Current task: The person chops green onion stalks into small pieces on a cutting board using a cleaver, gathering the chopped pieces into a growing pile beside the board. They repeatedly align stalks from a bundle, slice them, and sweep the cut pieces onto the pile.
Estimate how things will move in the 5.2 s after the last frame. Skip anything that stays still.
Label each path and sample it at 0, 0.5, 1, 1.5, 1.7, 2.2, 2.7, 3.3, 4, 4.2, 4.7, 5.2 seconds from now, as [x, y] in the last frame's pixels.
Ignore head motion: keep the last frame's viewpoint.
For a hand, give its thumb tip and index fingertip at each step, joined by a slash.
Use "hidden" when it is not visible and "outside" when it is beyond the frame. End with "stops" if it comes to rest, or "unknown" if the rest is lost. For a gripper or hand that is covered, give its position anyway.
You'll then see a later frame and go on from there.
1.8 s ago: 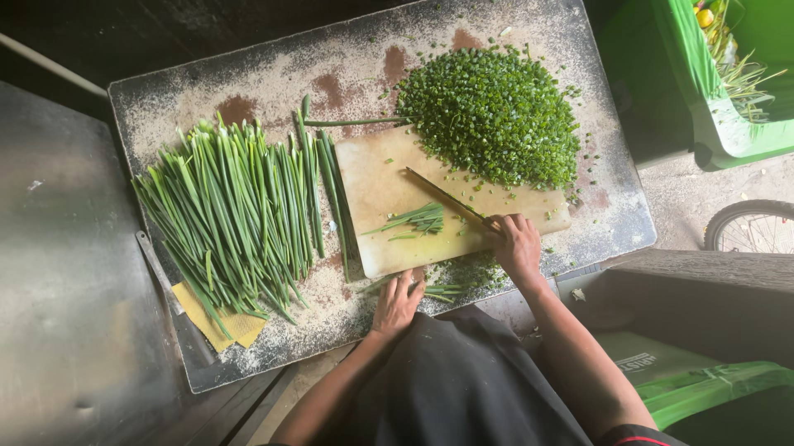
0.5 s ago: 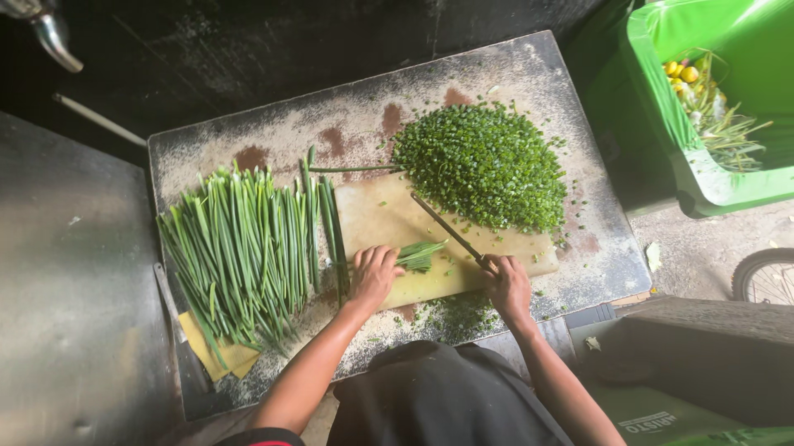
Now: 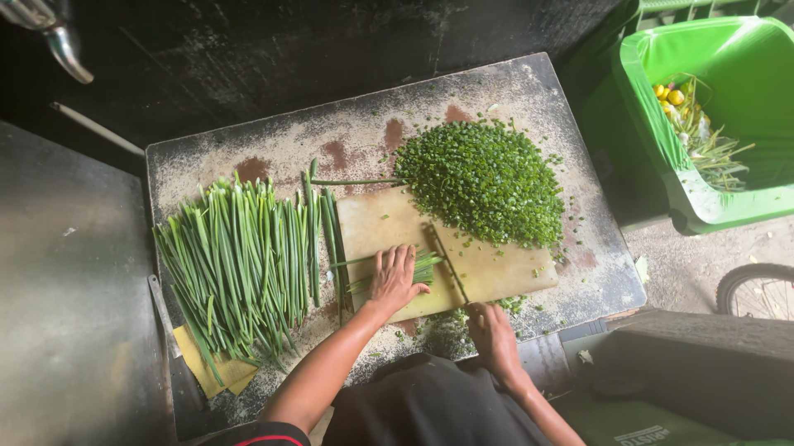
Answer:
long kitchen knife: [453, 273] [461, 271] [474, 270] [474, 274] [471, 271] [470, 266] [471, 266] [470, 265] [466, 264] stops
thick handful of green onion stalks: [314, 245] [314, 245] [314, 245] [314, 245] [314, 245] [315, 245] [314, 249] [301, 247] [297, 245] [300, 245] [303, 242] [310, 242]
left hand: [432, 291]/[410, 245] [443, 278]/[431, 246] [372, 201]/[379, 180] [340, 174]/[348, 171] [316, 216]/[331, 207] [350, 234]/[346, 219] [346, 237]/[343, 223] [336, 236]/[306, 218] [328, 229]/[284, 213] [333, 229]/[287, 212] [333, 225]/[303, 216] [322, 220]/[313, 211]
right hand: [473, 323]/[474, 305] [480, 323]/[484, 306] [485, 323]/[491, 306] [481, 315]/[495, 301] [482, 313]/[495, 299] [482, 308]/[495, 294] [482, 310]/[495, 295] [480, 308]/[494, 291] [475, 306]/[488, 288] [474, 305]/[487, 288] [477, 306]/[491, 291] [478, 307]/[488, 297]

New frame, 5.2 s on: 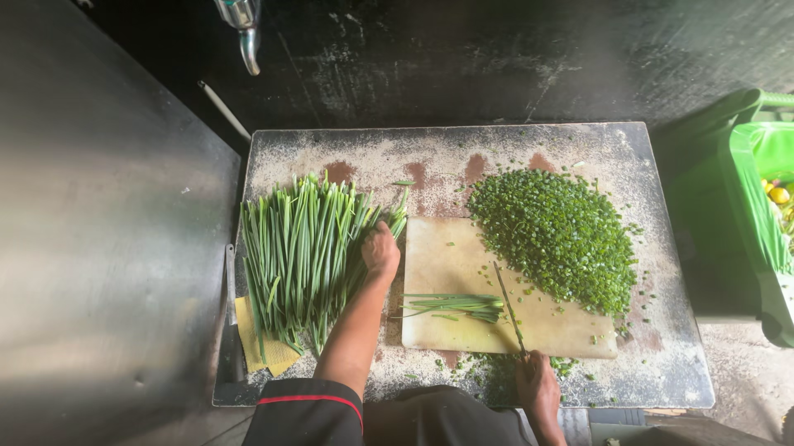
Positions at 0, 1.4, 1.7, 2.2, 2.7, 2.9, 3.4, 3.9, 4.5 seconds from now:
long kitchen knife: [511, 315] [531, 348] [532, 345] [531, 344] [511, 357] [511, 353] [515, 335] stops
thick handful of green onion stalks: [376, 254] [435, 298] [436, 296] [433, 298] [433, 298] [433, 299] [441, 305] [445, 308] [445, 309]
left hand: [387, 236]/[380, 225] [470, 337]/[471, 270] [463, 334]/[471, 272] [468, 336]/[472, 271] [471, 337]/[472, 271] [471, 335]/[469, 278] [489, 339]/[482, 281] [500, 339]/[495, 290] [495, 307]/[492, 300]
right hand: [519, 361]/[531, 353] [517, 398]/[530, 380] [525, 397]/[541, 383] [525, 399]/[539, 384] [511, 408]/[524, 388] [510, 409]/[525, 391] [510, 392]/[524, 375] [510, 393]/[525, 379] [509, 384]/[512, 390]

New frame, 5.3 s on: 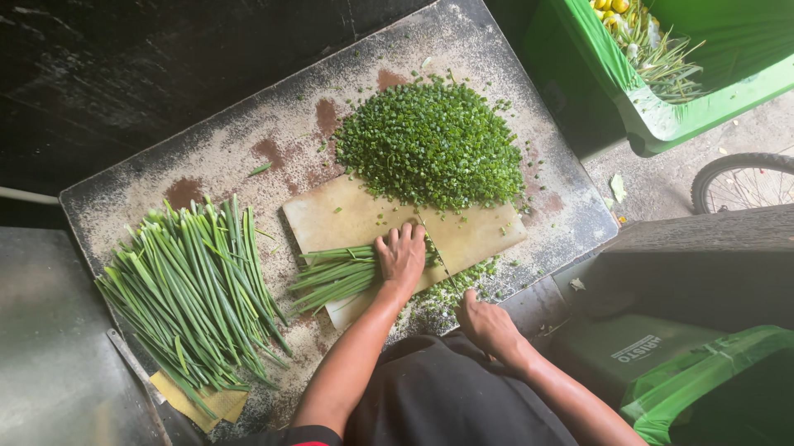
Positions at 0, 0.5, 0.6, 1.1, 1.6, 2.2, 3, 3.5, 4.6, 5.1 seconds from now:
long kitchen knife: [447, 268] [436, 249] [448, 269] [444, 267] [434, 250] [437, 267] [432, 268] [428, 253] [427, 271] [434, 279]
right hand: [460, 307]/[474, 307] [457, 296]/[469, 293] [463, 307]/[474, 302] [460, 304]/[472, 300] [454, 303]/[467, 302] [448, 311]/[461, 306] [443, 309]/[457, 308] [441, 306]/[456, 305] [449, 324]/[459, 319] [438, 315]/[453, 309]

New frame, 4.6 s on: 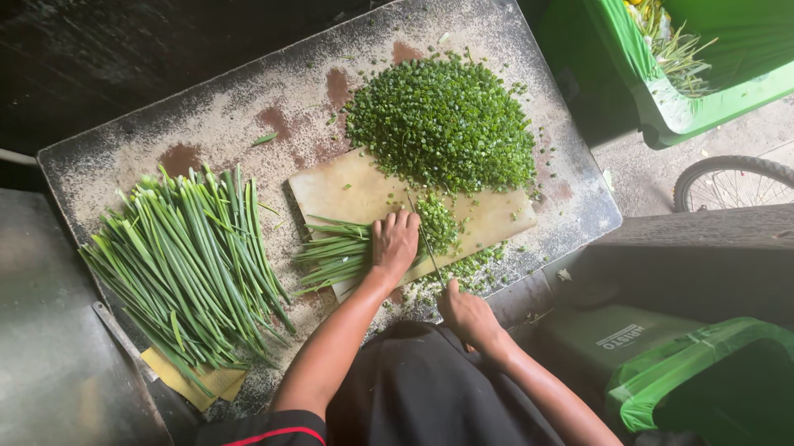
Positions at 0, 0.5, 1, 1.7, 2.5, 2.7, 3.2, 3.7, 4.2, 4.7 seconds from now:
long kitchen knife: [432, 254] [437, 263] [422, 247] [438, 230] [435, 244] [439, 245] [431, 238] [444, 269] [425, 242] [439, 270]
small heap of chopped green onion: [435, 223] [435, 223] [435, 223] [454, 211] [445, 220] stops
left hand: [410, 227]/[412, 222] [410, 226]/[411, 220] [412, 226]/[411, 220] [423, 230]/[401, 206] [419, 226]/[408, 211] [416, 231]/[414, 222] stops
right hand: [452, 307]/[461, 303] [440, 298]/[455, 293] [437, 290]/[447, 306] [444, 274]/[458, 275] [444, 292]/[457, 289] [447, 291]/[461, 288] [455, 292]/[464, 292] [450, 298]/[460, 304] [437, 291]/[450, 289] [445, 311]/[461, 310]

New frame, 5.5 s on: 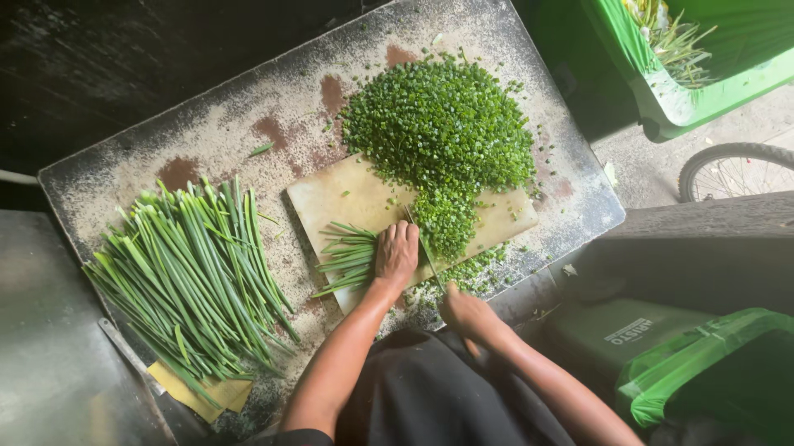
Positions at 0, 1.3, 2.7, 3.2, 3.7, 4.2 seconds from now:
long kitchen knife: [429, 258] [429, 268] [426, 272] [410, 243] [425, 281] [408, 251]
left hand: [412, 236]/[412, 232] [408, 238]/[408, 231] [402, 238]/[401, 232] [400, 235]/[399, 229] stops
right hand: [443, 300]/[455, 292] [440, 304]/[449, 301] [433, 308]/[445, 301] [422, 292]/[436, 291] [426, 311]/[442, 306] [425, 303]/[437, 301]

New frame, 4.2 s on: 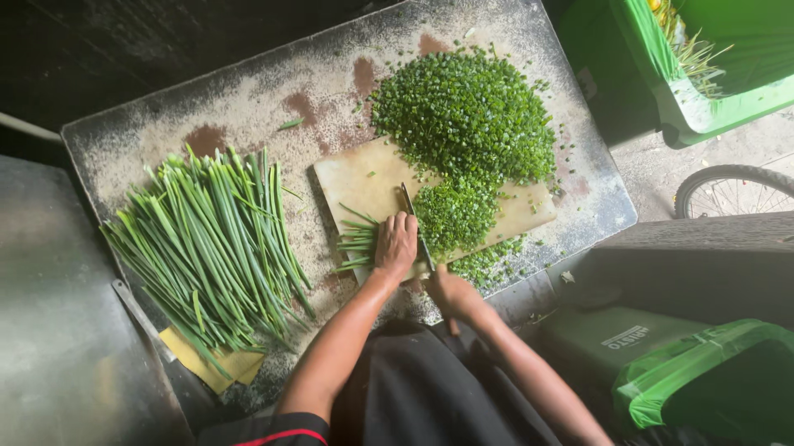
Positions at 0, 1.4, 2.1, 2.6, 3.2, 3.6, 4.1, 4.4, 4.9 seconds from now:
long kitchen knife: [422, 240] [424, 254] [415, 241] [413, 259] [425, 266] [430, 222] [403, 239] [414, 219] [422, 223]
thick handful of green onion stalks: [376, 243] [371, 249] [369, 246] [365, 251] [371, 244] [367, 244] [360, 254] [356, 261] [360, 261]
small heap of chopped green onion: [455, 214] [455, 214] [455, 214] [455, 214] [455, 214] [463, 207] [449, 207] [448, 195] [454, 176]
left hand: [411, 226]/[411, 219] [407, 232]/[406, 227] [401, 226]/[401, 223] [398, 232]/[399, 227] [402, 231]/[403, 224] [397, 226]/[395, 220] [394, 269]/[387, 238] stops
right hand: [435, 292]/[447, 292] [434, 297]/[445, 302] [416, 282]/[428, 283] [421, 301]/[434, 299] [422, 306]/[429, 299] [426, 266]/[442, 259] [430, 286]/[436, 272] [463, 241]/[460, 233] [471, 241]/[465, 232]

